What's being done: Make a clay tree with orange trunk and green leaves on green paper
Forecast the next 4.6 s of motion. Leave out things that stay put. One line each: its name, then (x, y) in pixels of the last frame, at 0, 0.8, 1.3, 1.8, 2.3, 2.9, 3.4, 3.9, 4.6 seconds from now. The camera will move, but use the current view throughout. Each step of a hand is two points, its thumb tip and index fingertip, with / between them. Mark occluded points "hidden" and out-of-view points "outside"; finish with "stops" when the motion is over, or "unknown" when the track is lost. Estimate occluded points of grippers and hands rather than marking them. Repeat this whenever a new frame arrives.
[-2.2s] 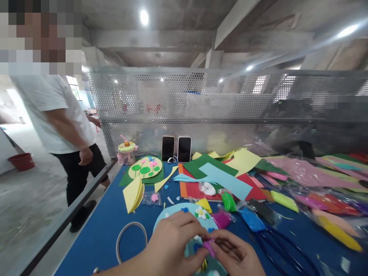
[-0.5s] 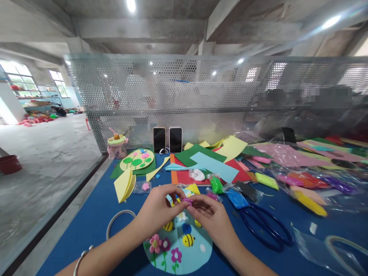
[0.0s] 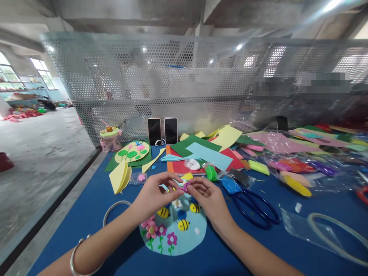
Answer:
light blue paper circle with clay bees and flowers: (174, 223) (174, 223) (174, 223) (174, 223) (174, 223) (174, 223) (174, 223) (174, 223) (169, 218)
left hand: (184, 189)/(182, 183) (178, 178)/(174, 180) (185, 191)/(183, 186) (181, 186)/(179, 189) (182, 191)/(183, 186) (179, 195)/(187, 185) (154, 174)/(154, 176) (138, 190)/(141, 182) (145, 187)/(148, 195)
right hand: (186, 185)/(188, 184) (184, 189)/(186, 188) (184, 190)/(183, 187) (180, 195)/(184, 191) (184, 190)/(183, 187) (183, 189)/(186, 182) (188, 233)/(175, 233) (194, 273)/(180, 256) (206, 218)/(201, 206)

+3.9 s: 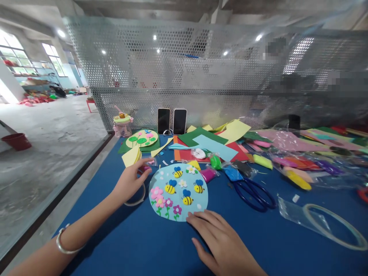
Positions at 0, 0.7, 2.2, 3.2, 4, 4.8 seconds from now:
light blue paper circle with clay bees and flowers: (178, 192) (178, 192) (188, 219) stops
left hand: (151, 168)/(154, 163) (157, 167)/(159, 174) (167, 144)/(169, 143) (163, 155)/(170, 156) (162, 155)/(170, 156) (160, 155)/(168, 152)
right hand: (198, 233)/(186, 221) (211, 195)/(206, 187) (216, 174)/(212, 174) (218, 176)/(209, 172) stops

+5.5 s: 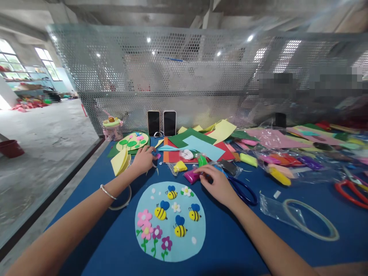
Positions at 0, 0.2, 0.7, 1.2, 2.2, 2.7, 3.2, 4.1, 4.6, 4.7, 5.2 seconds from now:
small piece of magenta clay: (158, 156) (158, 156) (157, 157) (157, 157) (157, 158) (157, 158) (154, 158) (151, 157) (150, 145) (151, 146) (141, 142)
left hand: (151, 158)/(158, 159) (153, 156)/(159, 153) (152, 158)/(159, 158) (153, 159)/(159, 160) (152, 156)/(159, 157) (150, 159)/(158, 161) (150, 161)/(158, 161) (151, 157)/(149, 159) (152, 146)/(148, 147) (152, 147)/(148, 147) (145, 144)/(147, 143)
right hand: (201, 175)/(194, 174) (201, 175)/(194, 174) (201, 175)/(194, 175) (201, 175)/(194, 175) (200, 175)/(194, 175) (200, 176)/(194, 176) (200, 176)/(194, 177) (199, 176)/(193, 177) (197, 175)/(192, 175) (191, 172)/(187, 170) (154, 149)/(154, 148)

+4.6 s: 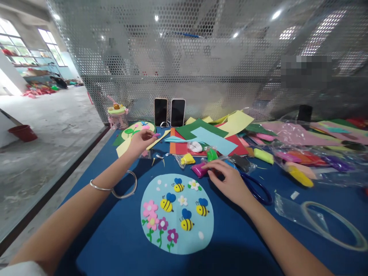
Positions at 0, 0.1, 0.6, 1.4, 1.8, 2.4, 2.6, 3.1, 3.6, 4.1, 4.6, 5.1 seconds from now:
small piece of magenta clay: (158, 136) (158, 136) (149, 132) (136, 129) (150, 139) (171, 156) (193, 165) hidden hidden hidden hidden hidden
light blue paper circle with clay bees and flowers: (177, 212) (177, 212) (177, 212) (177, 212) (177, 212) (177, 212) (177, 212) (177, 212) (173, 192) (171, 178) stops
left hand: (160, 137)/(155, 138) (160, 138)/(156, 138) (153, 135)/(154, 133) (140, 129)/(142, 128) (144, 134)/(142, 141) (167, 156)/(170, 157) (161, 174)/(163, 165) (158, 175)/(157, 178) (159, 162)/(157, 164) (154, 164)/(153, 170) (153, 160)/(154, 166) (153, 160)/(154, 165)
right hand: (208, 170)/(202, 170) (202, 167)/(197, 164) (163, 140)/(162, 139) (156, 141)/(158, 141) (158, 139)/(156, 138) (170, 159)/(169, 157) (191, 166)/(191, 166) (210, 189)/(205, 184) (189, 164)/(189, 167) (184, 155)/(185, 159) (187, 155)/(187, 159) (197, 165)/(196, 170)

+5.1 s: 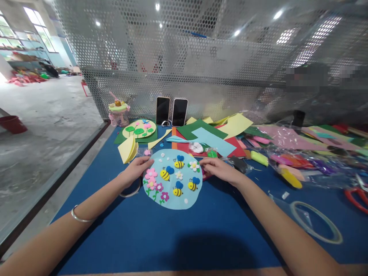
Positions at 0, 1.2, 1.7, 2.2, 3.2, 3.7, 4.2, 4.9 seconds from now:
light blue paper circle with clay bees and flowers: (173, 178) (154, 135) (141, 131) stops
dark green paper sheet: (197, 129) (197, 129) (197, 129) (197, 129) (197, 129) (197, 129) (203, 119) (215, 96)
left hand: (157, 160)/(158, 165) (137, 126)/(138, 129) unknown
right hand: (200, 166)/(198, 170) (174, 127)/(172, 129) (155, 121)/(156, 122) (158, 119)/(160, 119) unknown

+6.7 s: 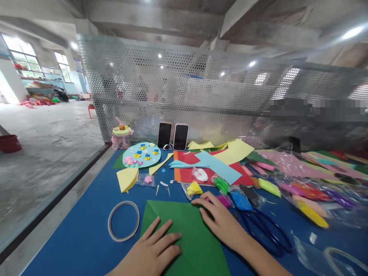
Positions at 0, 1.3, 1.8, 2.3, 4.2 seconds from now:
dark green paper sheet: (183, 239) (180, 262) stops
left hand: (177, 268)/(181, 250) (198, 211)/(199, 209) (191, 206)/(195, 201) (164, 170)/(162, 170) unknown
right hand: (202, 208)/(191, 204) (198, 209)/(201, 208) (210, 205)/(206, 201) (219, 197)/(220, 194) (173, 172)/(173, 170)

